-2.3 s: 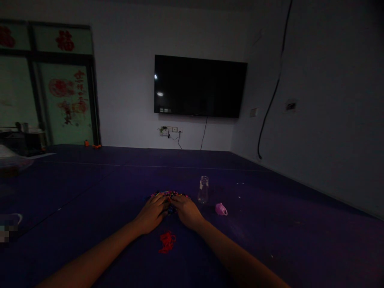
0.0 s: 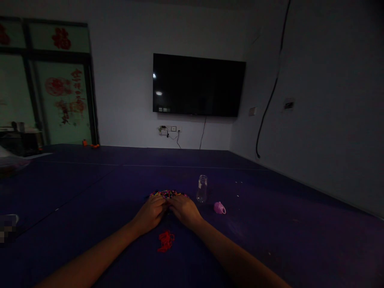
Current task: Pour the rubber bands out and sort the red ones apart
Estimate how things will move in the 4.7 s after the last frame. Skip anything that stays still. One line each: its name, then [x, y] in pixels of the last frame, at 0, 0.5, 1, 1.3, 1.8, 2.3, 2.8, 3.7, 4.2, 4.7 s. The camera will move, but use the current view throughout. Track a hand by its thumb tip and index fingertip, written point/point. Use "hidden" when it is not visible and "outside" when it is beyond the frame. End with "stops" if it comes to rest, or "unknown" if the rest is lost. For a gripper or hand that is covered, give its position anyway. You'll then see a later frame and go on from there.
left hand: [166, 210]/[170, 213] [157, 204]/[161, 204] [162, 207]/[164, 209] [163, 209]/[167, 211] [164, 211]/[169, 211] [164, 212]/[169, 212] [162, 212]/[168, 211] [161, 211]/[168, 207] [162, 210]/[168, 208] [161, 211]/[167, 211]
right hand: [172, 207]/[166, 202] [166, 222]/[165, 221] [171, 216]/[171, 218] [183, 199]/[181, 204] [176, 202]/[175, 198] [175, 203]/[173, 200] [170, 209]/[165, 202] [171, 209]/[166, 203] stops

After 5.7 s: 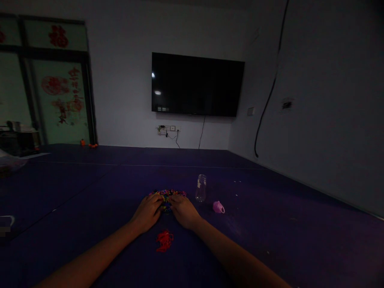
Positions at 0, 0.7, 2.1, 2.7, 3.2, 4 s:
left hand: [159, 209]/[165, 206] [158, 209]/[166, 200] [159, 209]/[167, 205] [160, 208]/[168, 203] [161, 205]/[165, 196] [163, 205]/[165, 206]

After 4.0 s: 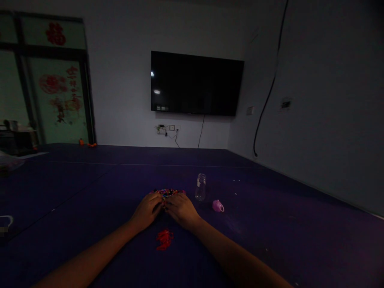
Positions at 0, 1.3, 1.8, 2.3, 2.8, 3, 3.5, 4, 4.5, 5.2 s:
left hand: [163, 204]/[165, 205] [159, 214]/[157, 217] [160, 207]/[159, 211] [162, 207]/[164, 210] [163, 208]/[165, 211] [163, 208]/[165, 212] [163, 208]/[165, 212] [162, 209]/[165, 211] [162, 210]/[169, 207] [163, 209]/[168, 209]
right hand: [166, 210]/[163, 208] [166, 226]/[165, 232] [173, 208]/[168, 214] [182, 198]/[177, 199] [182, 204]/[176, 206] [182, 205]/[176, 204] [181, 204]/[175, 203] unknown

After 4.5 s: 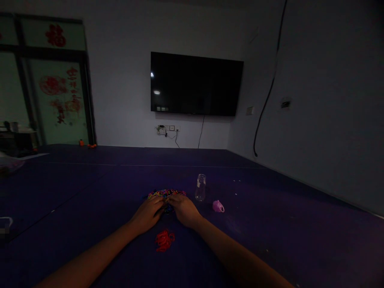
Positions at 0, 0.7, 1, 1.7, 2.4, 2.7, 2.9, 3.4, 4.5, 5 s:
left hand: [161, 210]/[169, 207] [162, 209]/[168, 210] [161, 210]/[168, 208] [159, 209]/[169, 205] [159, 209]/[171, 204] [159, 207]/[169, 203] [158, 207]/[168, 202] [158, 206]/[168, 201] [160, 204]/[161, 207] [160, 203]/[160, 208]
right hand: [174, 207]/[165, 203] [177, 208]/[172, 207] [177, 207]/[168, 202] [174, 208]/[164, 202] [174, 210]/[163, 205] [175, 210]/[163, 204] [175, 210]/[163, 203] [176, 209]/[163, 201] [182, 203]/[177, 201] [184, 203]/[182, 204]

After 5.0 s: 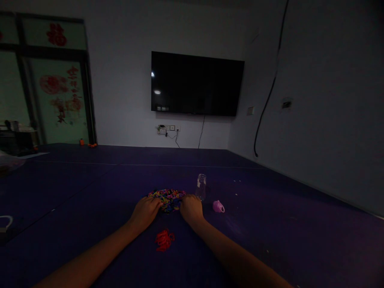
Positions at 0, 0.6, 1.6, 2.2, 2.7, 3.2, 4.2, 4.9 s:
right hand: [184, 203]/[182, 204] [181, 205]/[171, 198] [180, 205]/[174, 203] [177, 207]/[173, 204] [176, 209]/[166, 203] [178, 207]/[171, 205] [179, 205]/[175, 204] [181, 205]/[177, 203]

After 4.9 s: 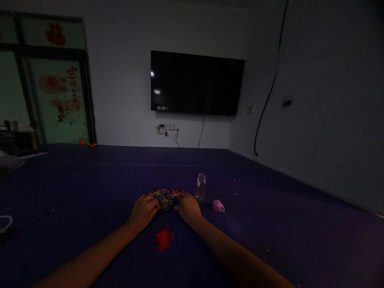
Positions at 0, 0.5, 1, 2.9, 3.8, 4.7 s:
right hand: [181, 204]/[177, 202] [175, 209]/[166, 210] unknown

